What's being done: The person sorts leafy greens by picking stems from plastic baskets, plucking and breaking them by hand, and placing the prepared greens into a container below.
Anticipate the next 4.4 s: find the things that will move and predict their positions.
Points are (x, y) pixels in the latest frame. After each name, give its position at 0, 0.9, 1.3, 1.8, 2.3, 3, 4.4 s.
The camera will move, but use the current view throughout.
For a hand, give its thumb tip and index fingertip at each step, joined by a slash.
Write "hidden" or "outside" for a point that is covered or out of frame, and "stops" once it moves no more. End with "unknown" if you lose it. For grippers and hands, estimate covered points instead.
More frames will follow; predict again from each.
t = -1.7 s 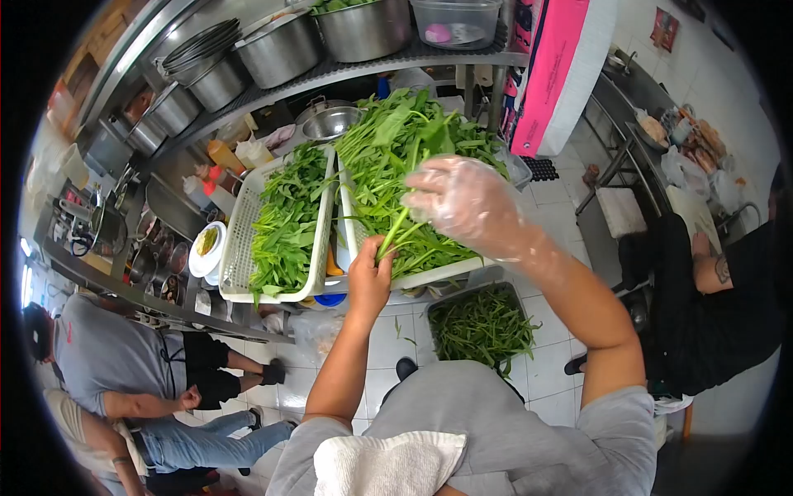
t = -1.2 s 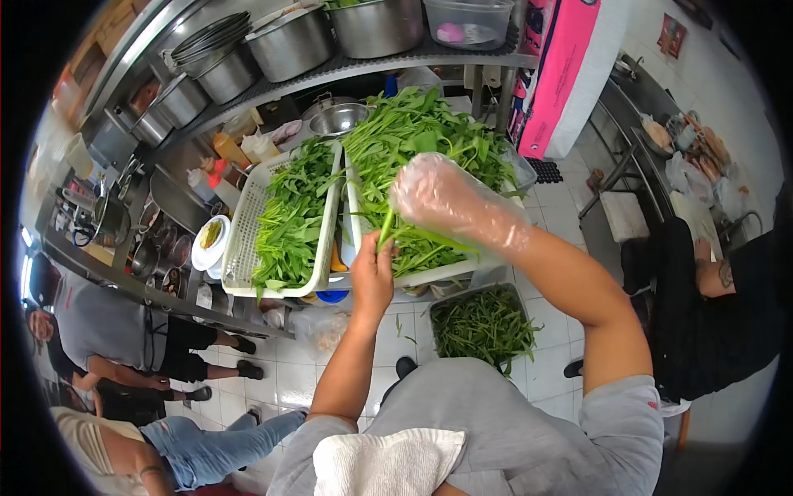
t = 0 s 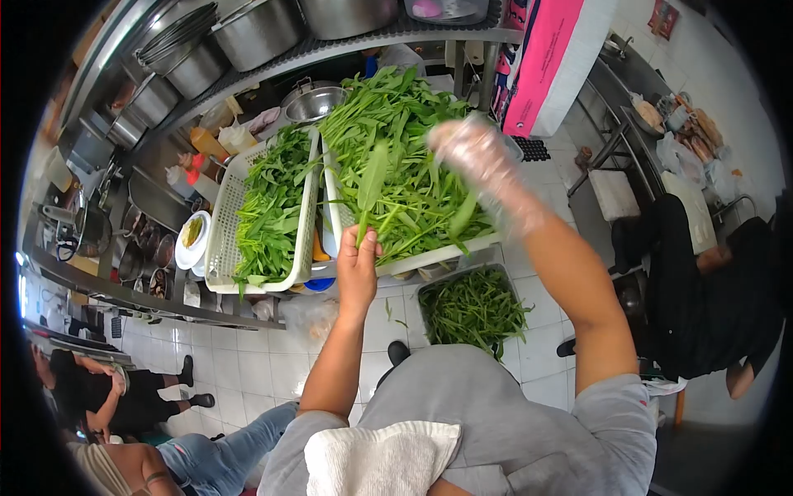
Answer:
bunch of leafy green tips: (466, 208) (504, 189) (565, 153) (543, 228) (583, 304) (557, 222) (537, 288)
leafy green stem: hidden (419, 197) (436, 179) (478, 263) hidden hidden hidden
left hand: (373, 232)/(376, 232) (405, 194)/(408, 187) (413, 189)/(412, 180) (475, 246)/(474, 244) (498, 268)/(493, 260) (468, 238)/(465, 230) (441, 209)/(439, 205)
right hand: (438, 140)/(435, 144) (489, 121)/(480, 125) (620, 95)/(603, 88) (486, 238)/(491, 237) (610, 254)/(600, 255) (508, 242)/(506, 234) (534, 249)/(532, 238)

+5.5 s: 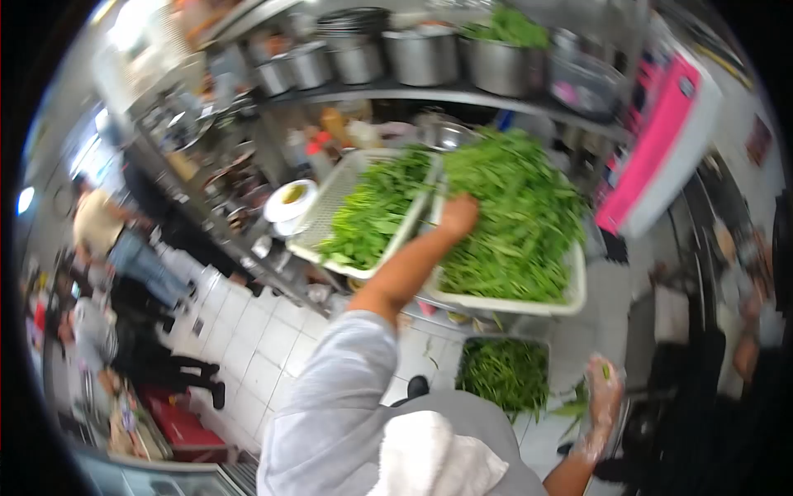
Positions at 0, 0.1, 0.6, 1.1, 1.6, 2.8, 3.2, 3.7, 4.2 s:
bunch of leafy green tips: (577, 404) (573, 401) (562, 386) (560, 377) (544, 301) (572, 249) (609, 261) (595, 274) (563, 311)
long branching leafy stalk: hidden (486, 197) (524, 213) (505, 219) (497, 223) (499, 250) (492, 241) (481, 284) (515, 299)
left hand: (466, 208)/(466, 203) (473, 203)/(475, 193) (487, 226)/(484, 217) (468, 232)/(464, 237) (453, 226)/(455, 242) (459, 256)/(458, 269) (434, 256)/(436, 272) (448, 288)/(450, 292) (503, 316)/(505, 307)
right hand: (594, 360)/(593, 358) (585, 362)/(586, 359) (567, 343)/(569, 341) (564, 336)/(562, 334) (545, 242)/(545, 243) (598, 180)/(592, 183) (627, 205)/(628, 209) (514, 272)/(523, 269) (585, 258)/(581, 252)

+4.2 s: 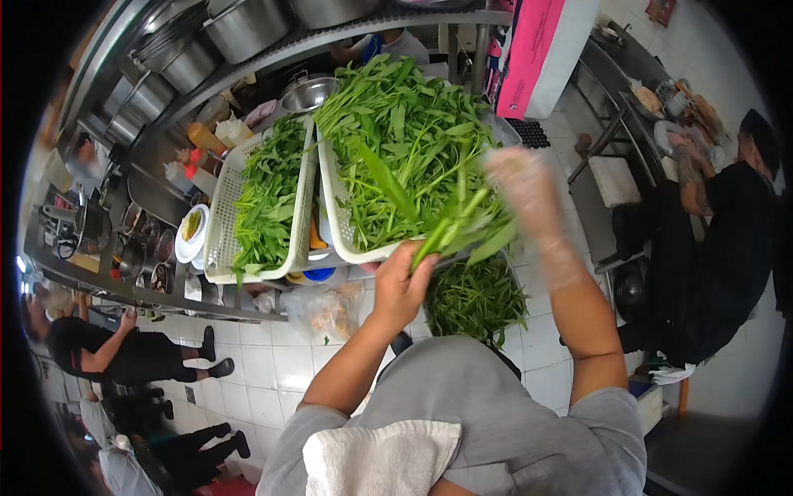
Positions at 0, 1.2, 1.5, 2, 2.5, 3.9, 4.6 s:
bunch of leafy green tips: (496, 226) (554, 278) (533, 276) (557, 176) (561, 238) (485, 223) (578, 274)
leafy green stem: hidden (408, 160) (390, 131) (430, 179) (492, 260) hidden hidden
left hand: (431, 257)/(428, 246) (406, 175)/(394, 169) (391, 168)/(386, 167) (423, 194)/(420, 196) (489, 290)/(483, 278) (441, 230)/(441, 220) (404, 169)/(403, 163)
right hand: (498, 158)/(491, 153) (564, 205)/(555, 214) (529, 207)/(525, 213) (467, 186)/(460, 177) (576, 192)/(574, 188) (485, 200)/(472, 197) (612, 231)/(607, 227)

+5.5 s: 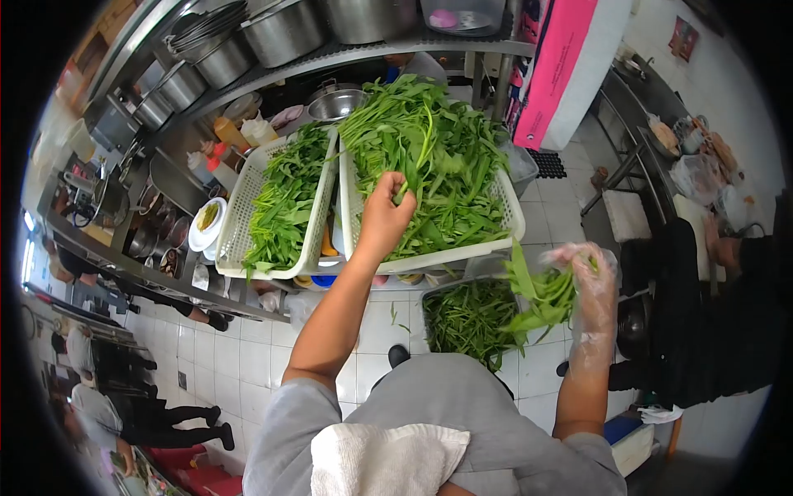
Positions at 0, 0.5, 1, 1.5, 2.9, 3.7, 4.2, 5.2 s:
bunch of leafy green tips: (545, 295) (510, 233) (555, 214) (498, 244) (561, 295) (494, 293) (587, 314) (490, 283)
leafy green stem: (423, 151) (458, 215) (445, 214) (458, 246) hidden hidden hidden hidden
leafy green stem: hidden hidden hidden hidden (430, 169) (486, 266) hidden hidden
left hand: (411, 190)/(404, 180) (419, 222)/(425, 209) (428, 224)/(433, 216) (458, 251)/(456, 239) (396, 180)/(406, 167) (479, 274)/(473, 272) (437, 245)/(446, 235) (480, 254)/(476, 247)
right hand: (572, 253)/(565, 251) (501, 211)/(503, 195) (465, 214)/(469, 205) (518, 189)/(516, 190) (593, 248)/(592, 241) (497, 263)/(496, 259) (620, 280)/(617, 273) (486, 240)/(492, 230)

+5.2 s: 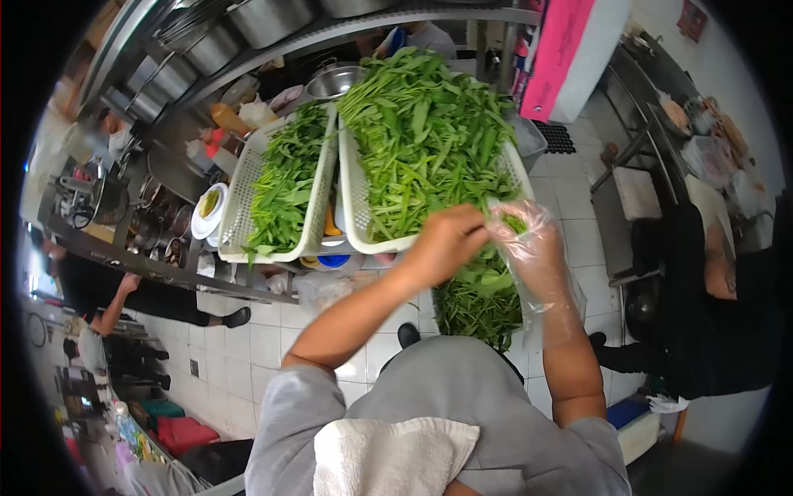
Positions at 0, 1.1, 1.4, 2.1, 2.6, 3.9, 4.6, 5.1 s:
bunch of leafy green tips: (498, 263) (569, 308) (563, 309) (592, 218) (572, 232) (563, 310) (557, 312) (547, 317)
leafy green stem: hidden hidden hidden (482, 220) (480, 263) hidden hidden hidden
left hand: (486, 231)/(483, 224) (389, 156)/(386, 148) (398, 156)/(395, 151) (469, 205)/(471, 204) (488, 245)/(490, 246) (377, 110)/(365, 90) (410, 177)/(402, 164) (370, 159)/(369, 130)
right hand: (493, 216)/(499, 206) (607, 277)/(606, 270) (603, 276)/(602, 268) (521, 223)/(518, 209) (506, 250)/(509, 249) (585, 276)/(583, 277) (575, 275)/(571, 278) (568, 280)/(566, 282)

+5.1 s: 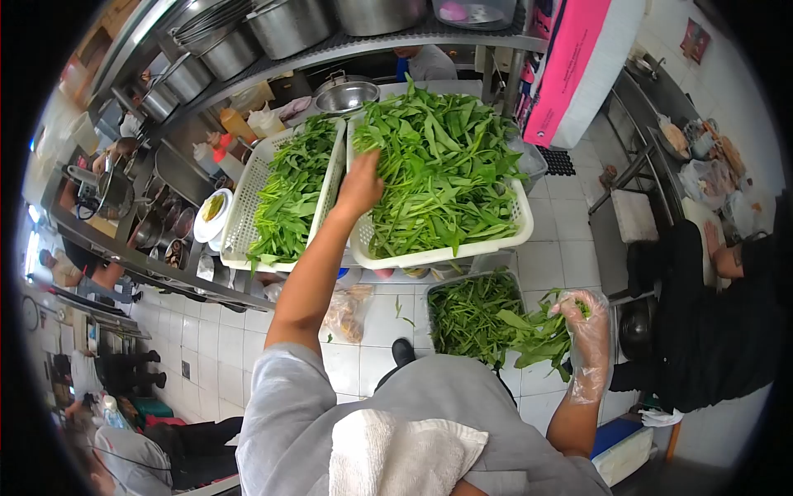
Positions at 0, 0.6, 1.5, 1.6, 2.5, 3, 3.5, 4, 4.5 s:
bunch of leafy green tips: (541, 335) (543, 336) (574, 232) (570, 234) (572, 322) (562, 316) (603, 214) (574, 240) (599, 297)
leafy green stem: hidden (426, 128) (478, 235) (477, 244) hidden hidden hidden hidden hidden
thick leafy green stalk: hidden hidden hidden hidden hidden (462, 129) (519, 185) (502, 291) (533, 346)
left hand: (376, 176)/(377, 148) (392, 158)/(389, 148) (461, 228)/(465, 232) (468, 233)/(472, 239) (431, 202)/(428, 195) (428, 166)/(426, 155) (475, 209)/(475, 201) (497, 245)/(495, 239) (514, 315)/(518, 308)
right hand: (562, 300)/(561, 302) (567, 303)/(564, 302) (506, 236)/(505, 226) (499, 243)/(499, 234) (608, 282)/(602, 286) (585, 286)/(580, 287) (517, 217)/(514, 206) (508, 241)/(507, 235) (638, 263)/(633, 259)

